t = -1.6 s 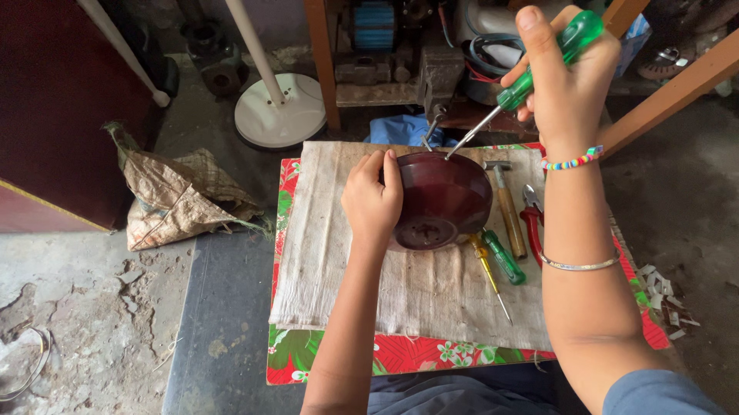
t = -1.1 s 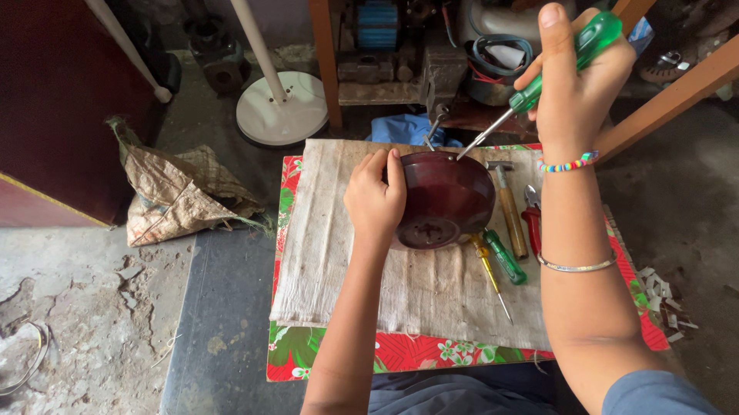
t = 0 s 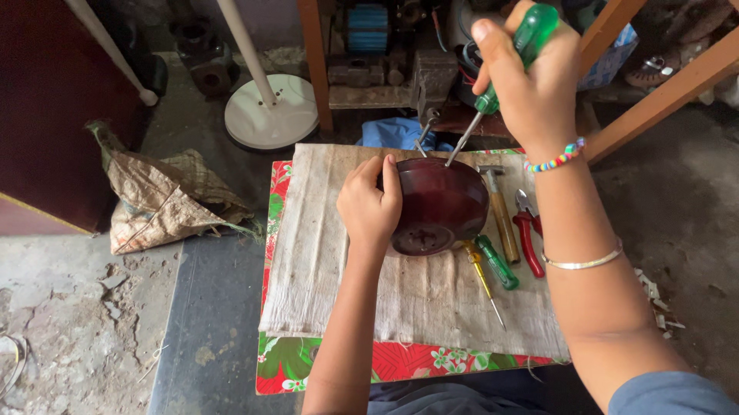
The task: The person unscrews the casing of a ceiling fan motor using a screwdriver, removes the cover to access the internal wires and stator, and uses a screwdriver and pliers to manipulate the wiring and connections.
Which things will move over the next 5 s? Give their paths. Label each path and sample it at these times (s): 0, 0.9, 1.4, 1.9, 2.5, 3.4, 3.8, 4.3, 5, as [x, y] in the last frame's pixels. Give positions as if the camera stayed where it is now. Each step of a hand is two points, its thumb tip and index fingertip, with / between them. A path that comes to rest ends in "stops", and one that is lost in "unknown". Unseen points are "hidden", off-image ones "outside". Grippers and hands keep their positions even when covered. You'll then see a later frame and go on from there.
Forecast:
green-handled screwdriver: [492, 98] [497, 97] [492, 91] [498, 93] [492, 95] [502, 94] [512, 98] [507, 100] [514, 97]
right hand: [485, 23]/[505, 69] [482, 82]/[501, 40] [482, 62]/[503, 56] [499, 68]/[491, 58] [511, 79]/outside [542, 42]/outside [541, 24]/[524, 19] [524, 49]/outside [533, 39]/[562, 15]

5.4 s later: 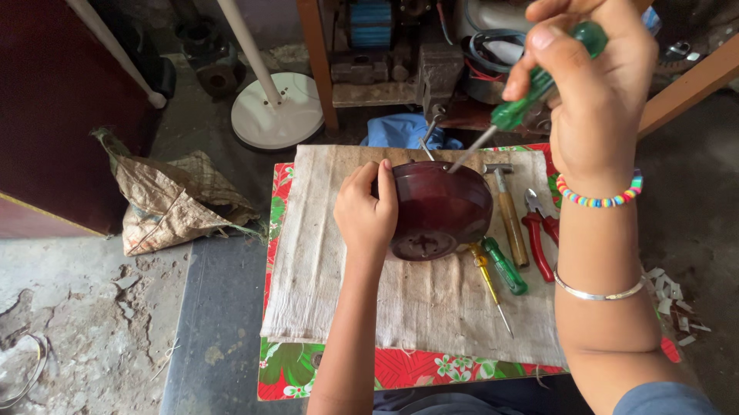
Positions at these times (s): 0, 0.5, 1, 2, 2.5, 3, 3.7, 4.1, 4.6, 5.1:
maroon ceiling fan motor: [438, 210] [439, 211] [437, 223] [435, 242] [441, 243] [436, 214] [419, 228] [425, 229] [423, 224] [421, 224]
green-handled screwdriver: [514, 110] [478, 148] [492, 192] [504, 231] [524, 238] [504, 226] [488, 289] [493, 289] stops
left hand: [385, 161]/[384, 180] [386, 163]/[387, 181] [393, 186]/[394, 196] [400, 218]/[399, 223] [401, 228]/[400, 227] [424, 217]/[407, 198] [410, 261]/[397, 244] [409, 241]/[400, 247] stops
right hand: [546, 46]/[539, 29] [439, 163]/[448, 159] [454, 191]/[468, 189] [476, 233]/[477, 228] [471, 261]/[482, 196] [459, 247]/[465, 196] [454, 292]/[461, 259] [460, 276]/[468, 268] [470, 264]/[480, 262] [469, 266]/[478, 263]

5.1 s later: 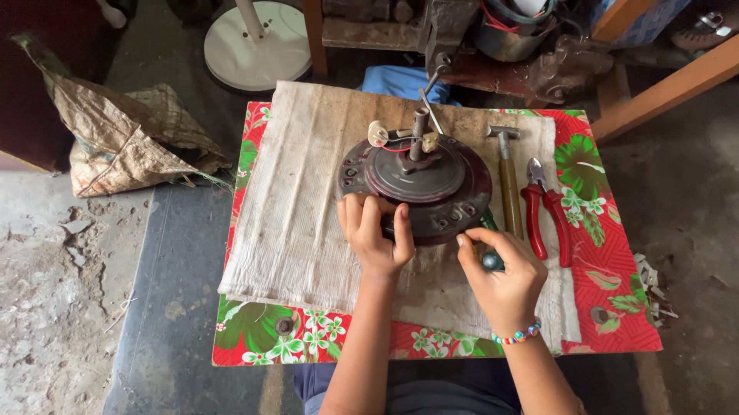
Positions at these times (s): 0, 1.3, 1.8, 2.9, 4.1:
left hand: [404, 203]/[391, 214] [399, 211]/[392, 214] [399, 208]/[380, 189] stops

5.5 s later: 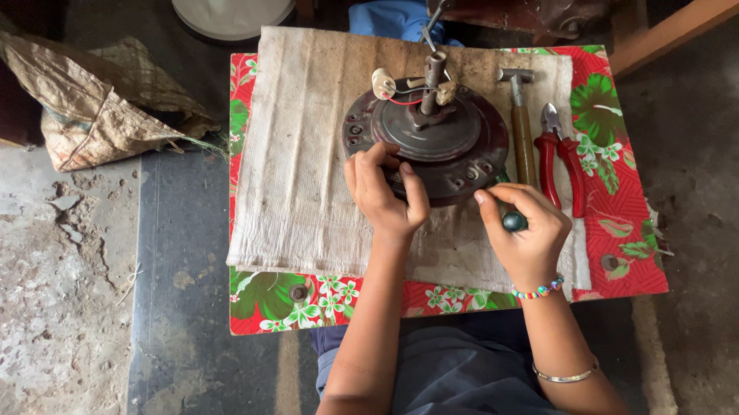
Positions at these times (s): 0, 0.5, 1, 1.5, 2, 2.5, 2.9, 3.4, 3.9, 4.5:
right hand: [481, 190]/[493, 191] [467, 199]/[485, 194] [478, 191]/[486, 193] [496, 196]/[503, 194] [482, 193]/[488, 196] [493, 198]/[493, 191] [479, 196]/[486, 194] [487, 199]/[491, 194] [477, 197]/[484, 197] [478, 195]/[482, 196]

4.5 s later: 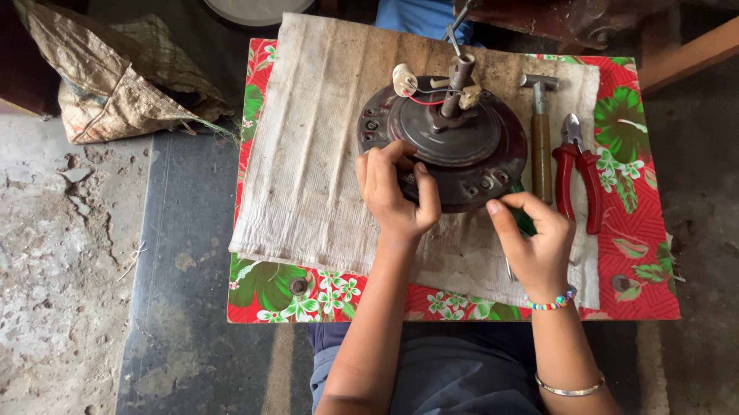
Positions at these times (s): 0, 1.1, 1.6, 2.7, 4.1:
right hand: [493, 203]/[496, 204] [493, 207]/[501, 207] [490, 210]/[502, 206] [495, 204]/[505, 204] [510, 209]/[511, 204]

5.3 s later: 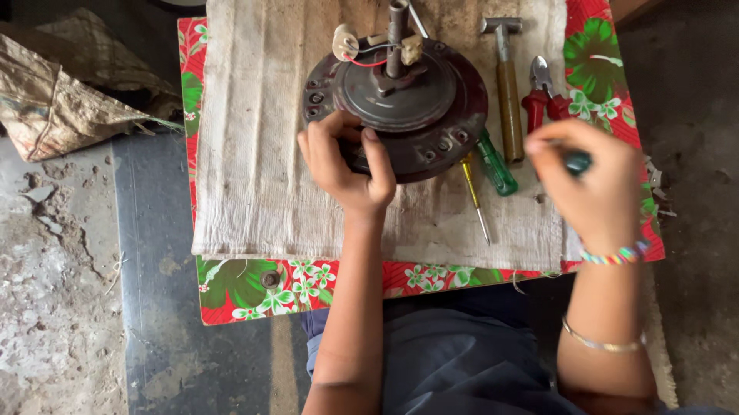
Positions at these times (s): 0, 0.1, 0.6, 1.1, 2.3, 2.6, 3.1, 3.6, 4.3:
maroon ceiling fan motor: [395, 111] [391, 110] [352, 93] [325, 104] [321, 83] [315, 94] [319, 101] [312, 104] [313, 56]
green-handled screwdriver: [575, 164] [534, 143] [459, 95] [425, 92] [510, 130] [493, 150] [436, 147] [438, 120] hidden
left hand: [367, 130]/[354, 120] [363, 125]/[352, 126] [257, 67]/[255, 108] [193, 51]/[231, 93] [261, 48]/[271, 66] [258, 55]/[263, 77] [244, 67]/[256, 92] [230, 76]/[252, 91] [138, 50]/[224, 49]
right hand: [538, 148]/[537, 141] [497, 137]/[505, 121] [422, 124]/[419, 59] [372, 143]/[385, 67] [523, 141]/[516, 124] [505, 169]/[498, 146] [429, 159]/[434, 126] [428, 128]/[425, 109] [376, 96]/outside

